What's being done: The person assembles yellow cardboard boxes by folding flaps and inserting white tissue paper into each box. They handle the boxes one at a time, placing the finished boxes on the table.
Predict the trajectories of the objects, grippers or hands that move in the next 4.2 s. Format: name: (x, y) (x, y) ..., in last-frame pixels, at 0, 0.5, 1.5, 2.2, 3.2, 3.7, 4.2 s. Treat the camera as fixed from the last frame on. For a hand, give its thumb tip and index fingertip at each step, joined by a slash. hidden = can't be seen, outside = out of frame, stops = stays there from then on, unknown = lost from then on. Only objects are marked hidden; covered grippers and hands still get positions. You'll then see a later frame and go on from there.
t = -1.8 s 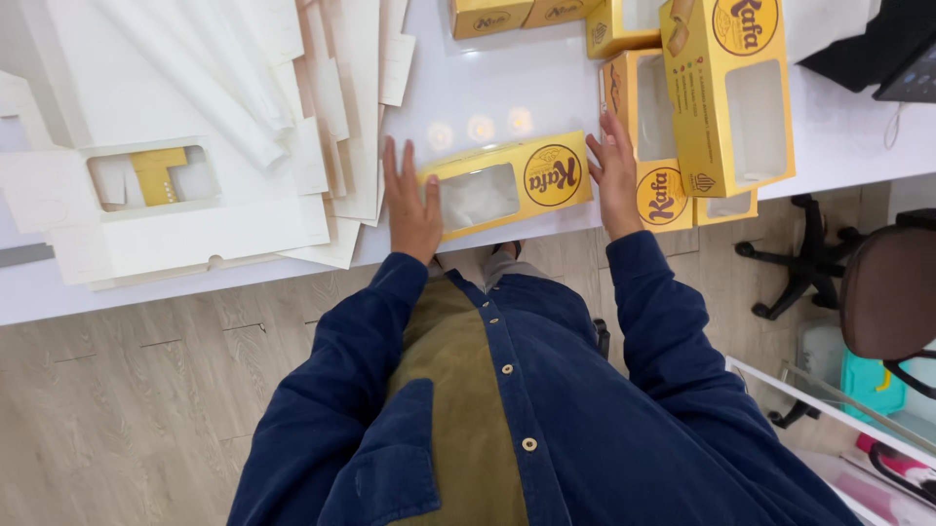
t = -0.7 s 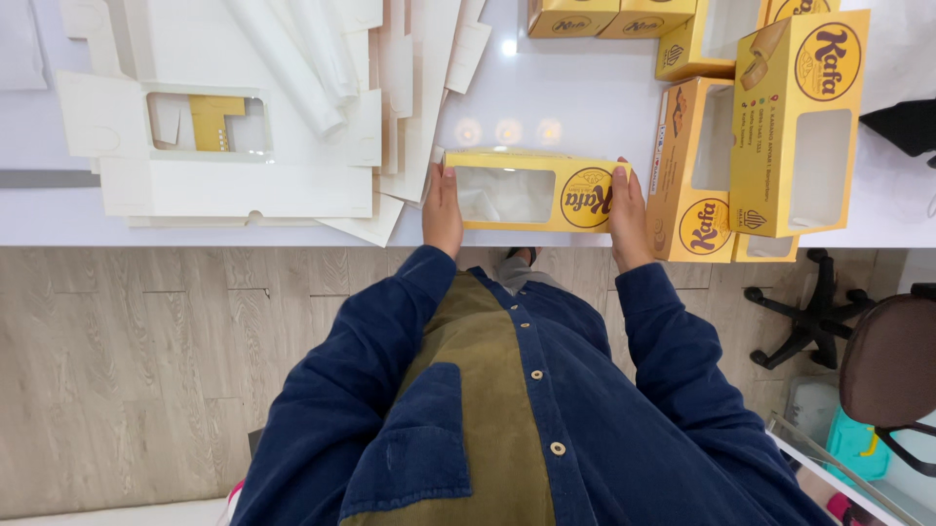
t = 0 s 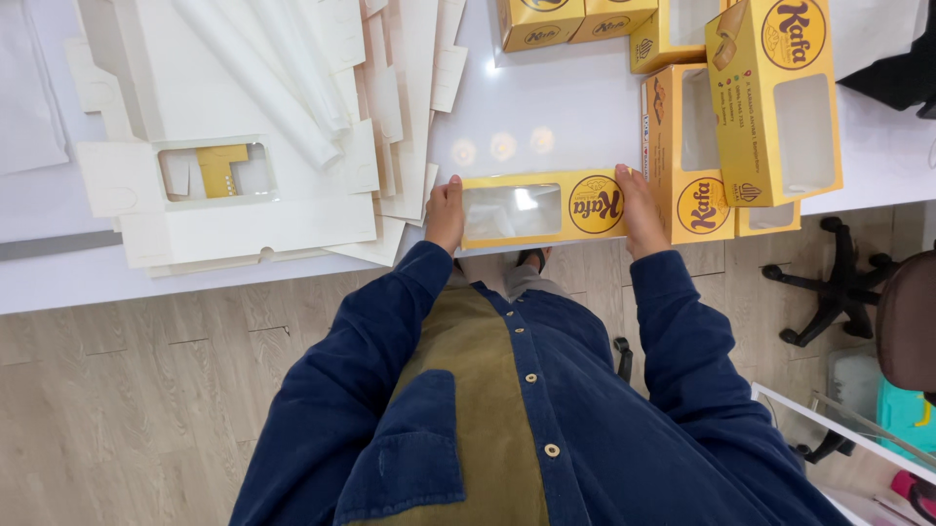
yellow Kafa window box: (541, 209) (554, 197) (842, 239) (870, 117) (820, 119) (837, 116) (837, 116)
yellow Kafa window box: (780, 95) (780, 95) (780, 95) (794, 94) (596, 164) (579, 163) (514, 175)
left hand: (456, 175)/(457, 189) (479, 155)/(463, 126) (634, 270)/(644, 91) (797, 130)/(714, 114) (603, 208)/(545, 181) (566, 222)/(531, 175) (485, 184)/(503, 165)
right hand: (614, 161)/(612, 160) (644, 170)/(612, 181) outside outside/(930, 184) (855, 191)/(853, 189) (639, 193)/(618, 169) (565, 202)/(552, 173)

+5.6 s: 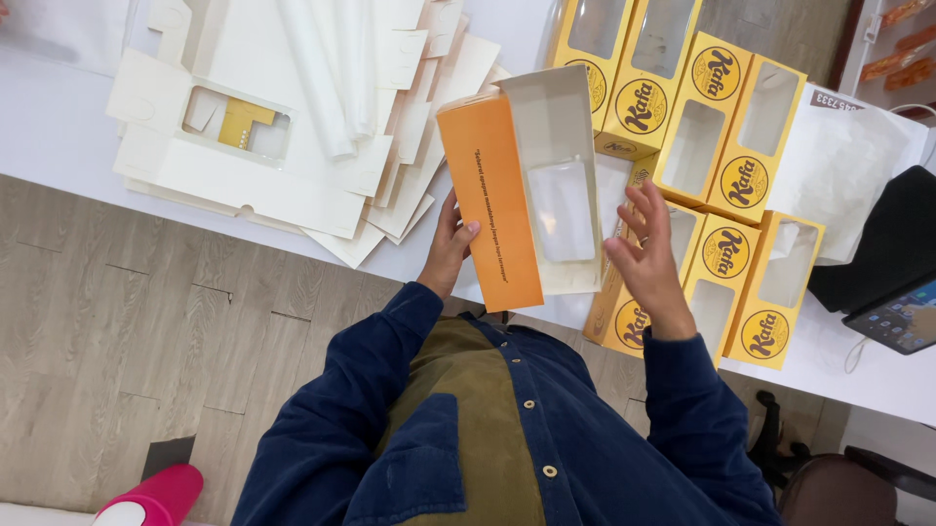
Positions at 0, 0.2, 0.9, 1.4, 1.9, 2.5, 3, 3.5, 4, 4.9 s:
yellow Kafa window box: (524, 190) (524, 201) (538, 219) (531, 223) (532, 225) (530, 222) (524, 219) (531, 219) (528, 219) (521, 215)
white tissue paper sheet: (314, 73) (314, 73) (322, 60) (289, 41) (346, 114) (298, 56) (305, 86) (324, 82) (301, 64) (341, 100)
left hand: (486, 217)/(463, 180) (461, 225)/(473, 202) (359, 138)/(322, 116) (211, 55)/(209, 54) (330, 158)/(334, 152) (279, 134)/(273, 91) (304, 163)/(285, 126) (303, 149)/(303, 135) (293, 149)/(294, 112) (346, 179)/(332, 147)
right hand: (602, 242)/(647, 182) (593, 235)/(627, 182) (602, 228)/(582, 191) (583, 237)/(583, 207) (588, 237)/(585, 208) (586, 236)/(582, 205) (582, 231)/(579, 196) stops

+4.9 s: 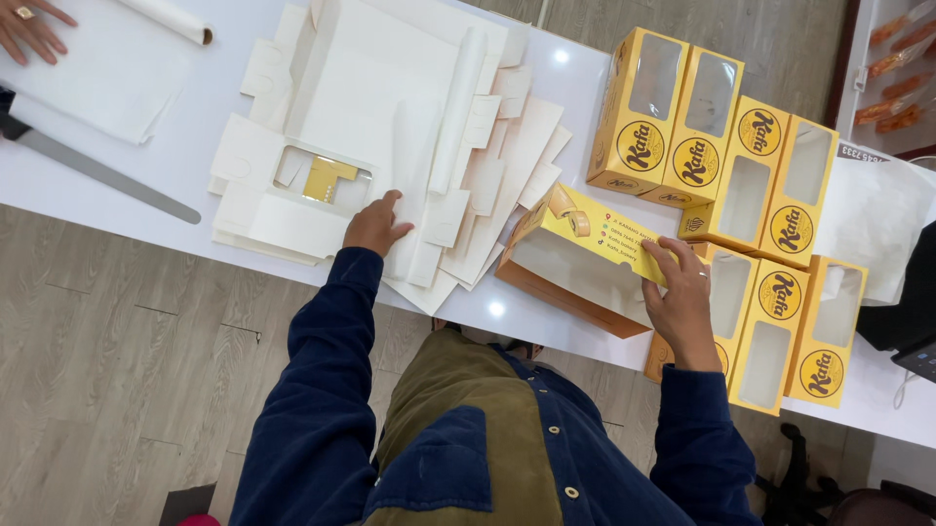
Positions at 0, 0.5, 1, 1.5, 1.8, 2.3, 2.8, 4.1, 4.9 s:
yellow Kafa window box: (585, 260) (584, 262) (586, 259) (589, 255) (620, 257) (611, 255) (608, 261) stops
white tissue paper sheet: (409, 153) (398, 183) (578, 261) (553, 278) (586, 324) (576, 323) (603, 337) (584, 300) (588, 305)
left hand: (412, 225)/(398, 196) (360, 154)/(358, 147) (565, 384)/(557, 376) (545, 320)/(558, 324) (557, 345)/(568, 312) (558, 302)/(575, 287) (568, 320)/(547, 287) (555, 286)/(521, 249) (581, 302)/(570, 284)
right hand: (650, 273)/(645, 244) (652, 275)/(645, 249) (658, 255)/(653, 240) (644, 256)/(635, 237) (656, 284)/(661, 266) (605, 318)/(617, 306) (646, 330)/(654, 320) (672, 287)/(680, 290) (604, 291)/(604, 282)

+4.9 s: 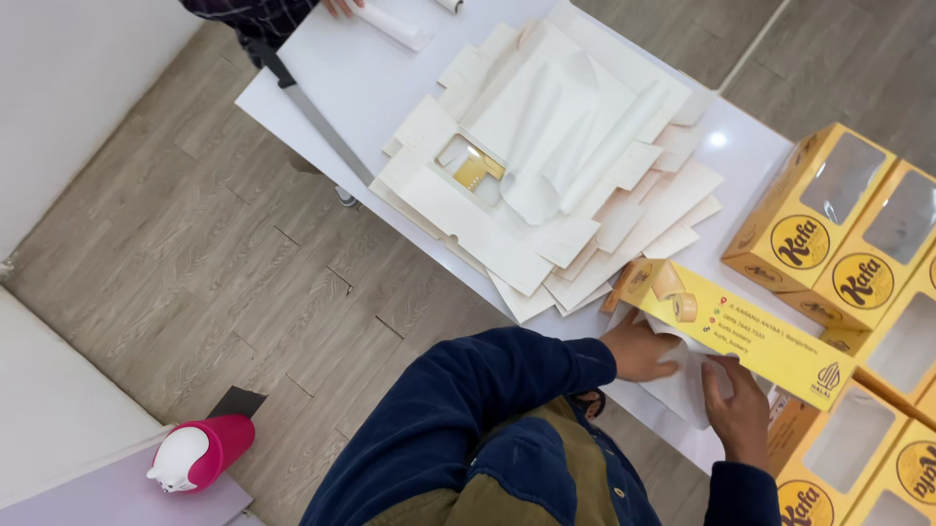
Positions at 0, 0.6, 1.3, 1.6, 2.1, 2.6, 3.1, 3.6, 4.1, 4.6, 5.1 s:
yellow Kafa window box: (727, 343) (707, 340) (721, 356) (719, 358) (717, 353) (709, 356) (701, 348) (718, 361) (743, 413) (701, 368) (726, 358)
white tissue paper sheet: (684, 377) (654, 368) (686, 342) (682, 349) (707, 345) (692, 330) (682, 336) (682, 355) (686, 360) (689, 365) (693, 370)
left hand: (680, 369)/(672, 348) (635, 363)/(657, 323) (620, 316)/(636, 315) (618, 311)/(623, 307) (667, 279)/(686, 283) (652, 266)/(702, 269) (656, 318)/(677, 278) (657, 336)/(620, 305) (704, 337)/(700, 279) (636, 318)/(646, 273) (659, 316)/(686, 251)
right hand: (709, 369)/(711, 360) (681, 395)/(686, 358) (699, 403)/(691, 406) (666, 428)/(675, 407) (652, 397)/(657, 397) (626, 362)/(666, 351) (617, 381)/(664, 364) (703, 418)/(790, 398) (754, 498)/(818, 506) (729, 456)/(793, 443) (812, 442)/(849, 420)

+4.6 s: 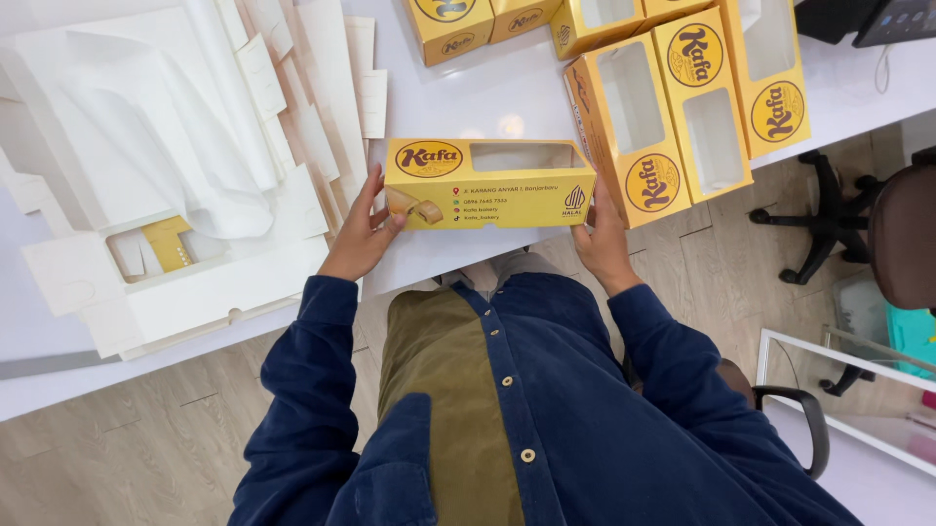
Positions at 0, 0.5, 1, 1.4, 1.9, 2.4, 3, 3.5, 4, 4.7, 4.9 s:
yellow Kafa window box: (490, 184) (486, 166) (485, 179) (487, 209) (490, 212) (486, 202) (498, 185) (824, 50) (793, 42) (803, 53) (803, 53)
yellow Kafa window box with orange sides: (630, 131) (630, 131) (630, 131) (630, 131) (630, 131) (630, 131) (630, 131) (629, 127) (567, 147) (497, 200) (490, 196)
yellow Kafa window box: (702, 105) (702, 105) (702, 105) (702, 105) (702, 105) (702, 105) (702, 105) (702, 105) (652, 118) (530, 124) (509, 113)
white tissue paper sheet: (476, 196) (481, 198) (481, 214) (498, 203) (519, 190) (522, 195) (553, 191) (849, 90) (810, 83) (827, 85) (827, 85)
left hand: (405, 210)/(375, 162) (409, 195)/(354, 128) (410, 225)/(384, 163) (401, 272)/(399, 193) (422, 293)/(397, 205) (430, 240)/(392, 206) (404, 210)/(377, 164) (676, 190)/(695, 165) (653, 219)/(672, 187) (497, 224)/(509, 167) (450, 230)/(459, 182)
right hand: (575, 214)/(596, 159) (600, 150)/(603, 105) (591, 153)/(590, 107) (580, 209)/(584, 162) (620, 177)/(585, 177) (568, 204)/(576, 171) (603, 210)/(623, 155) (853, 150)/(856, 133) (821, 132)/(833, 121) (597, 178)/(617, 153) (549, 177)/(582, 132)

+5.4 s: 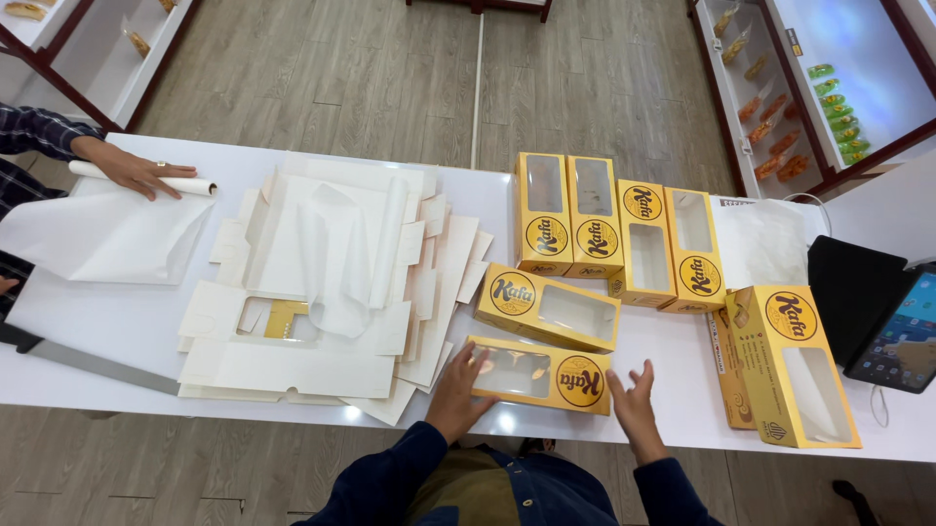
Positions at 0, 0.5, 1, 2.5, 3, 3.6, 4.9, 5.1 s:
yellow Kafa window box with orange sides: (537, 376) (538, 369) (522, 364) (494, 362) (528, 355) (527, 367) (532, 314) (532, 326)
left hand: (496, 398)/(488, 351) (486, 382)/(459, 343) (488, 393)/(457, 341) (512, 431)/(487, 370) (534, 405)/(479, 337) (517, 384)/(502, 343) (489, 369)/(500, 378) (506, 394)/(515, 400)
right hand: (612, 370)/(649, 362) (584, 397)/(601, 383) (560, 409)/(597, 358) (521, 429)/(559, 354) (519, 421)/(571, 343) (545, 405)/(572, 332) (659, 390)/(618, 342) (605, 385)/(611, 340)

